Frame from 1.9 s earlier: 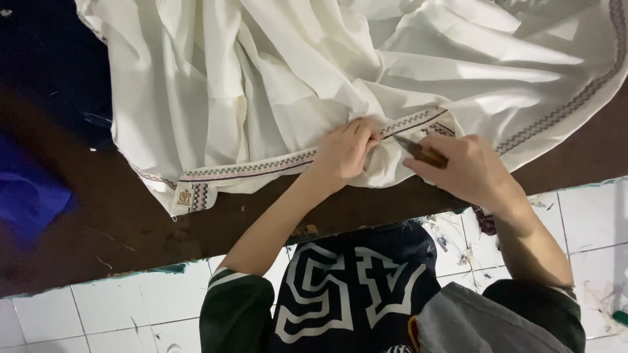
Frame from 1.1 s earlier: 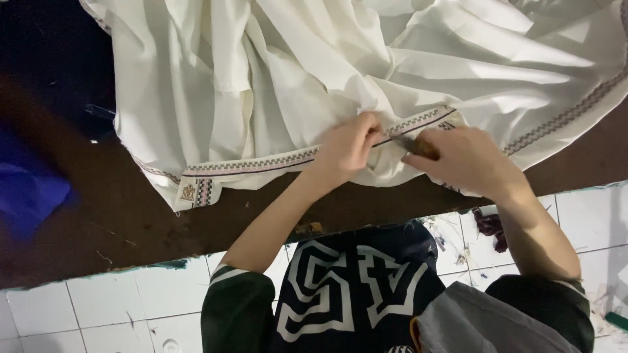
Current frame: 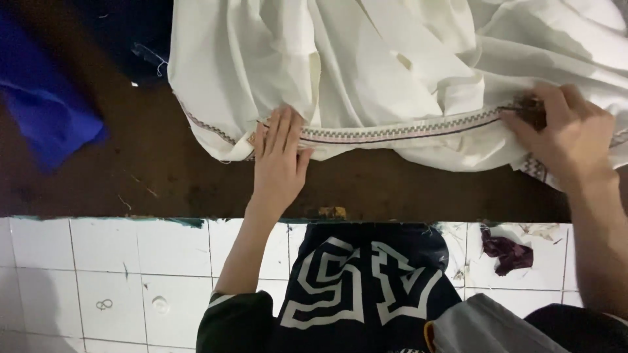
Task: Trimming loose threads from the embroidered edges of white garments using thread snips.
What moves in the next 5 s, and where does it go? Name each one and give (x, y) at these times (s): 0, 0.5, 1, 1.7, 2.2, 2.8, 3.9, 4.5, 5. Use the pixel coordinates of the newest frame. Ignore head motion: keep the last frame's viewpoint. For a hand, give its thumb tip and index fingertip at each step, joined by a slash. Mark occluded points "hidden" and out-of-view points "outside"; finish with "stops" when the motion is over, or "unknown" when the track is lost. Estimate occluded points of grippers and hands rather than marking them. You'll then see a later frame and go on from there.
white garment with embroidered trim: (392, 78) (385, 76) (389, 66) (390, 65) (392, 64) (389, 74) (392, 64) stops
thread snips: (525, 110) (411, 126) (413, 129) (366, 152) (390, 125) (385, 133) (353, 153) (345, 148) (342, 147)
left hand: (311, 146)/(300, 115) (329, 146)/(328, 143) (326, 143)/(325, 144) (327, 140)/(326, 142) (337, 141)/(330, 141) (325, 143)/(322, 143) (322, 139)/(318, 143) stops
right hand: (503, 115)/(533, 82) (412, 133)/(412, 112) (417, 134)/(414, 116) (363, 161)/(377, 151) (379, 134)/(393, 122) (375, 143)/(392, 130) (350, 163)/(369, 155) (342, 159)/(366, 155) (345, 158)/(360, 151)

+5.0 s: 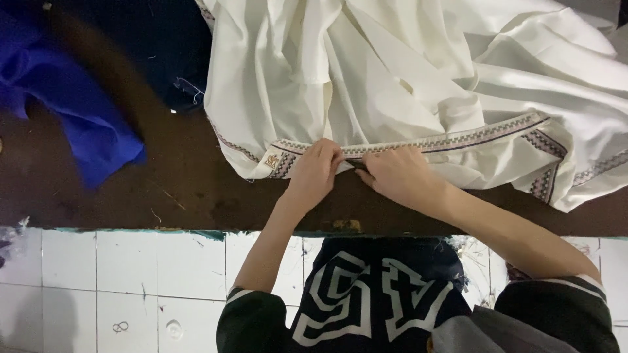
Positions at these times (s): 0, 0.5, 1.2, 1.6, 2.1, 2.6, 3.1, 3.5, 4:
white garment with embroidered trim: (404, 88) (403, 97) (408, 91) (410, 90) (403, 91) (405, 90) (394, 96) (409, 96) (407, 104)
thread snips: (359, 164) (424, 129) (414, 134) (406, 154) (392, 158) (388, 164) (412, 143) (445, 157) (377, 160)
left hand: (342, 156)/(338, 161) (180, 265)/(155, 271) (375, 167)/(371, 166) (363, 162)/(364, 164) (362, 160)/(364, 162) (364, 160)/(365, 162) (201, 253)/(182, 249) (321, 191)/(316, 174) (329, 169)/(322, 164)
right hand: (362, 174)/(376, 168) (414, 136)/(429, 137) (404, 140)/(417, 125) (400, 161)/(415, 153) (401, 168)/(416, 162) (392, 172)/(403, 163) (402, 149)/(405, 138) (436, 160)/(436, 142) (370, 171)/(372, 149)

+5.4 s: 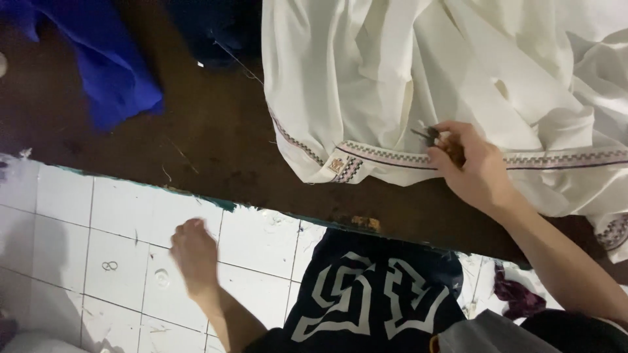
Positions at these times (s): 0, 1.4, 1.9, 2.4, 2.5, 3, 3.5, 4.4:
white garment with embroidered trim: (451, 98) (442, 99) (438, 102) (431, 109) (430, 108) (429, 110) (423, 117) (408, 118)
thread snips: (440, 141) (340, 185) (344, 177) (352, 185) (351, 187) (382, 149) (356, 230) (330, 202)
left hand: (197, 230)/(203, 222) (298, 169)/(307, 172) (293, 171)/(302, 175) (293, 175)/(303, 177) (292, 176)/(302, 180) (295, 185)/(302, 189) (297, 190)/(302, 196) (294, 197)/(302, 201)
right hand: (434, 152)/(441, 127) (341, 195)/(349, 186) (347, 186)/(356, 178) (345, 199)/(352, 181) (341, 199)/(349, 181) (360, 165)/(373, 132) (367, 232)/(347, 214) (327, 218)/(339, 209)

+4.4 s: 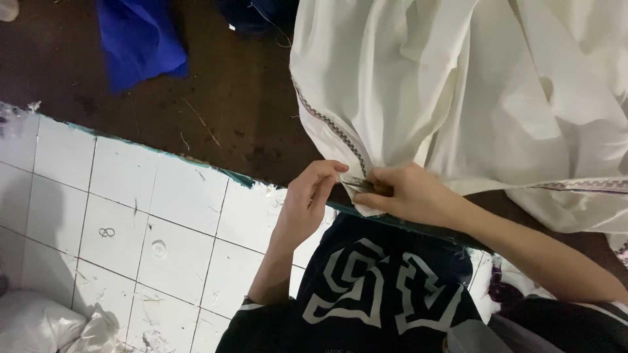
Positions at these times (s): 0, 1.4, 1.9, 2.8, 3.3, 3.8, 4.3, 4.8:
white garment with embroidered trim: (466, 106) (467, 100) (491, 93) (526, 79) (547, 67) (551, 56) (543, 57) (503, 72)
thread snips: (363, 186) (440, 184) (469, 183) (576, 200) outside outside outside outside
left hand: (332, 177)/(340, 182) (265, 175)/(238, 147) (330, 129)/(326, 124) (342, 64)/(350, 32) (313, 163)/(290, 130) (372, 18)/outside (286, 74)/(303, 67) (263, 88)/(241, 60)
right hand: (360, 203)/(371, 195) (426, 191)/(436, 173) (464, 183)/(471, 172) (563, 193)/(589, 185) (608, 208)/outside (607, 221)/(627, 205) (616, 218)/outside (599, 172)/outside

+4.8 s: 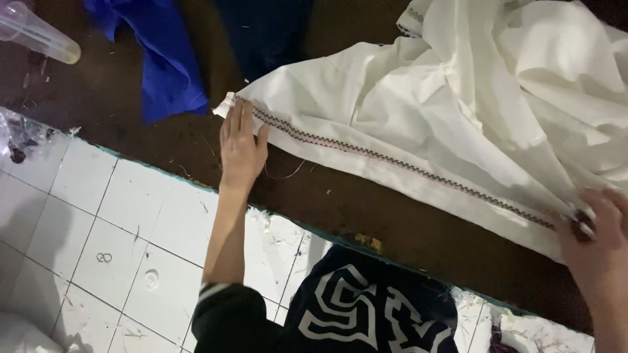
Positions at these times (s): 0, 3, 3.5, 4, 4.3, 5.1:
white garment with embroidered trim: (471, 127) (464, 108) (466, 110) (468, 112) (489, 129) (469, 127)
thread snips: (581, 224) hidden hidden outside outside (560, 267)
left hand: (265, 126)/(249, 103) (257, 107)/(270, 93) (345, 234)/(342, 200) (256, 187)/(223, 165) (291, 126)/(270, 100) (249, 115)/(245, 92)

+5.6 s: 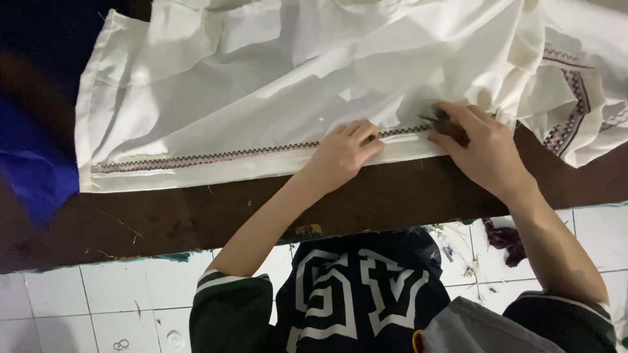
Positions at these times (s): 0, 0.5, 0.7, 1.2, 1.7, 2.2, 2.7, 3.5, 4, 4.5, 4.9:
white garment with embroidered trim: (334, 88) (336, 89) (332, 91) (323, 88) (323, 98) (342, 93) (336, 98) (337, 100) (336, 100) stops
thread snips: (444, 126) (405, 157) (401, 156) (431, 122) (503, 150) (438, 159) (425, 148) (426, 146) (410, 169) (426, 166) (406, 166)
left hand: (371, 149)/(378, 150) (364, 142)/(370, 146) (364, 141)/(369, 147) (403, 242)/(403, 214) (157, 211)/(149, 198) (150, 193)/(147, 192) (356, 187)/(362, 167) (385, 159)/(382, 158) (382, 153)/(380, 154) (382, 160)/(389, 152) (381, 154)/(384, 153)
right hand: (434, 137)/(437, 107) (399, 166)/(404, 152) (395, 164)/(399, 153) (416, 135)/(440, 107) (487, 149)/(490, 133) (434, 160)/(429, 151) (419, 152)/(420, 149) (419, 155)/(426, 135) (403, 182)/(416, 169) (416, 178)/(439, 177) (403, 180)/(414, 167)

